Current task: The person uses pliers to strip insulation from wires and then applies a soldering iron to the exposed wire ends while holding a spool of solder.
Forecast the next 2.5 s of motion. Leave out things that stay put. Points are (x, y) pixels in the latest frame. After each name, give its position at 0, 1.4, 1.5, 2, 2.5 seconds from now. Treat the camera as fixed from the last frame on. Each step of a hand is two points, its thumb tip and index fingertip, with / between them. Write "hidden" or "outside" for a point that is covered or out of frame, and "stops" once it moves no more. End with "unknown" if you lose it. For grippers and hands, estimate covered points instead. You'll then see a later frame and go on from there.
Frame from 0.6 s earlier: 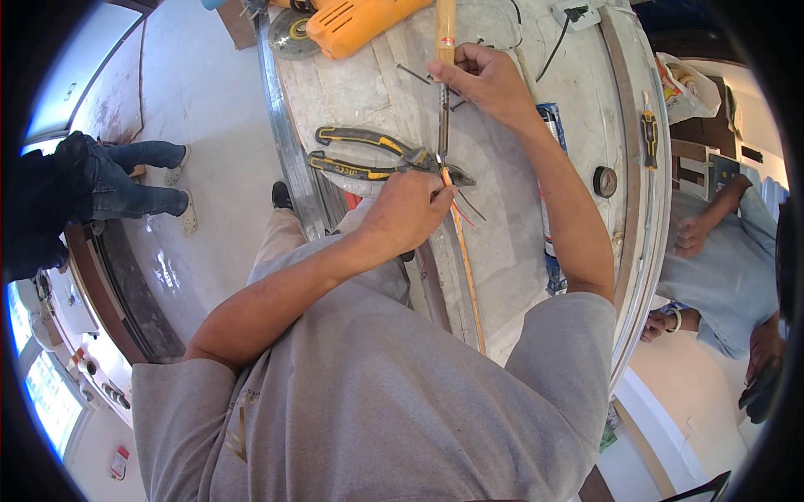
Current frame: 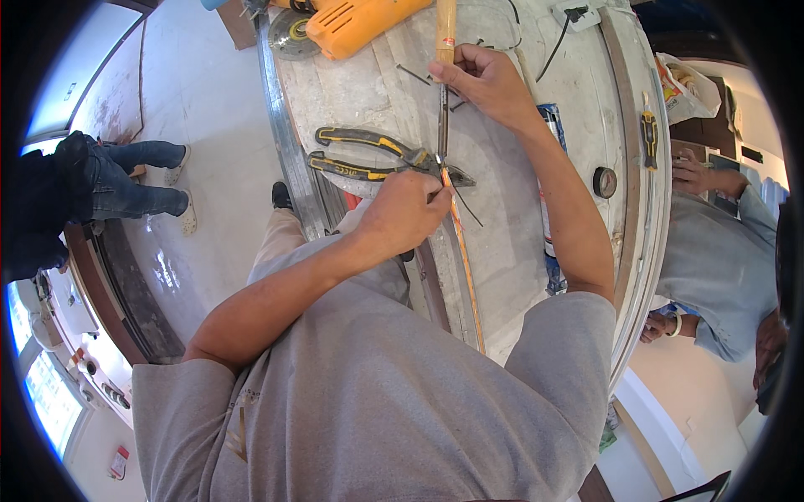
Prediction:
right hand: (431, 68)/(443, 73) (431, 70)/(433, 68) (431, 70)/(431, 65) (434, 66)/(427, 62) (431, 65)/(433, 75)

